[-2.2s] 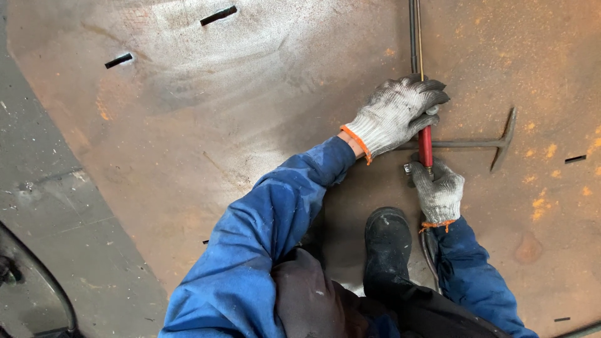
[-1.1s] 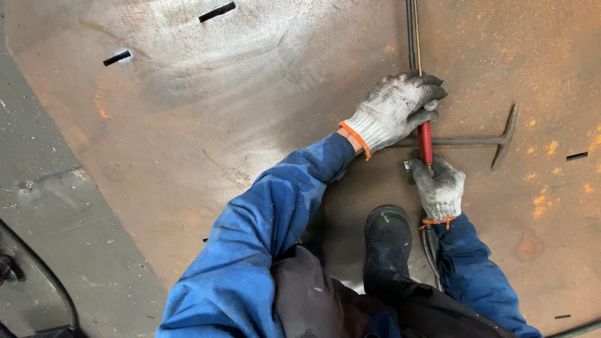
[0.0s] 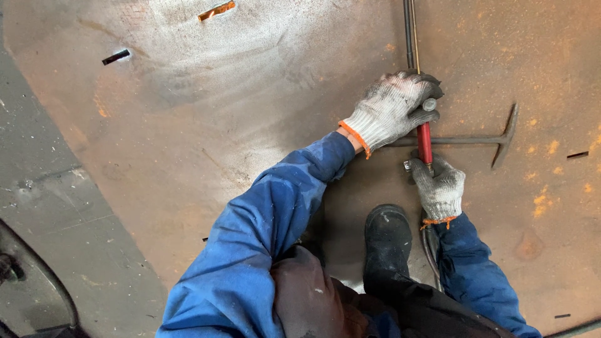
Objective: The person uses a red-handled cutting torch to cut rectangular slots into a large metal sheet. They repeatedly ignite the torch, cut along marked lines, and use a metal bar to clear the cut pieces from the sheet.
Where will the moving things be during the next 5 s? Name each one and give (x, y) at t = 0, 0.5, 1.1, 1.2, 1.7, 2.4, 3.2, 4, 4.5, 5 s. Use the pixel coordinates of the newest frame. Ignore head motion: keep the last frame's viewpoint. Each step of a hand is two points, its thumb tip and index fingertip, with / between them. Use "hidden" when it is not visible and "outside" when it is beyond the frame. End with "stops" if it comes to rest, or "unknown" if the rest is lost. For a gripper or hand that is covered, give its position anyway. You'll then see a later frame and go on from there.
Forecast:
red-handled cutting torch: (424, 129) (424, 129) (425, 129) (425, 129) (424, 129) (457, 117) (540, 139) (385, 143) (419, 175) (476, 193)
T-shaped metal chipping hammer: (447, 140) (447, 140) (447, 140) (447, 140) (447, 140) (447, 140) (408, 50) (434, 81) stops
left hand: (436, 115)/(435, 90) (435, 117)/(434, 91) (437, 116)/(434, 91) (436, 117)/(434, 92) (435, 118)/(432, 93) (441, 126)/(448, 96) (347, 120)/(333, 107) (366, 195)/(349, 134) (418, 186)/(424, 143) (468, 170)/(491, 146)
right hand: (415, 164)/(417, 158) (413, 164)/(419, 158) (413, 164)/(420, 158) (413, 164)/(420, 159) (413, 165)/(418, 161) (439, 164)/(441, 154) (481, 184)/(482, 171) (387, 192)/(391, 179) (412, 211)/(423, 195) (461, 217)/(470, 200)

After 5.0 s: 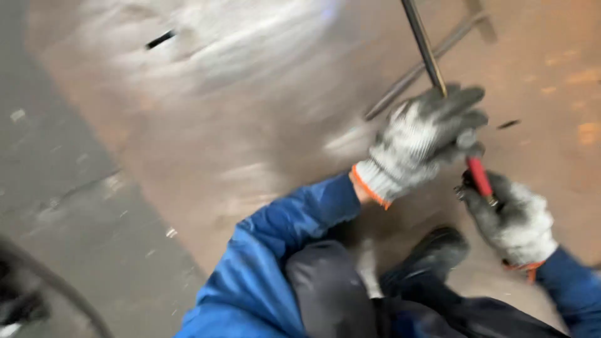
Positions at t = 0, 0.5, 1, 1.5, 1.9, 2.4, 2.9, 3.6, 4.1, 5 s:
red-handled cutting torch: (473, 163) (358, 134) stops
left hand: (458, 143)/(473, 116) (362, 115)/(355, 93) (358, 112)/(353, 88) (356, 111)/(352, 87) (356, 110)/(354, 87) (359, 112)/(354, 89) (359, 112)/(353, 88) (358, 114)/(352, 87) (359, 114)/(352, 87) (358, 112)/(354, 92)
right hand: (466, 191)/(471, 172) (358, 162)/(363, 149) stops

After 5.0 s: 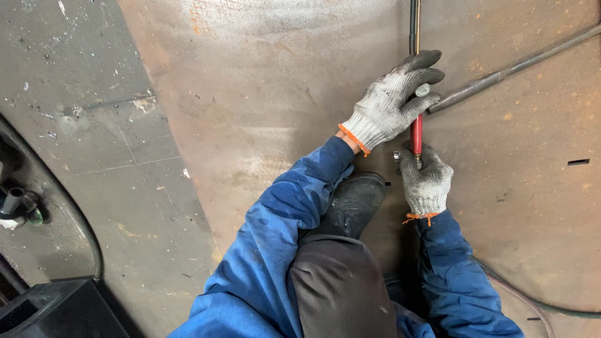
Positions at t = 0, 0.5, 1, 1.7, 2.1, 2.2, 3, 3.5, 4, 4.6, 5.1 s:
left hand: (435, 100)/(440, 75) (436, 102)/(437, 77) (436, 102)/(436, 78) (436, 104)/(434, 80) (435, 104)/(434, 79) (435, 104)/(434, 79) (438, 105)/(434, 82) stops

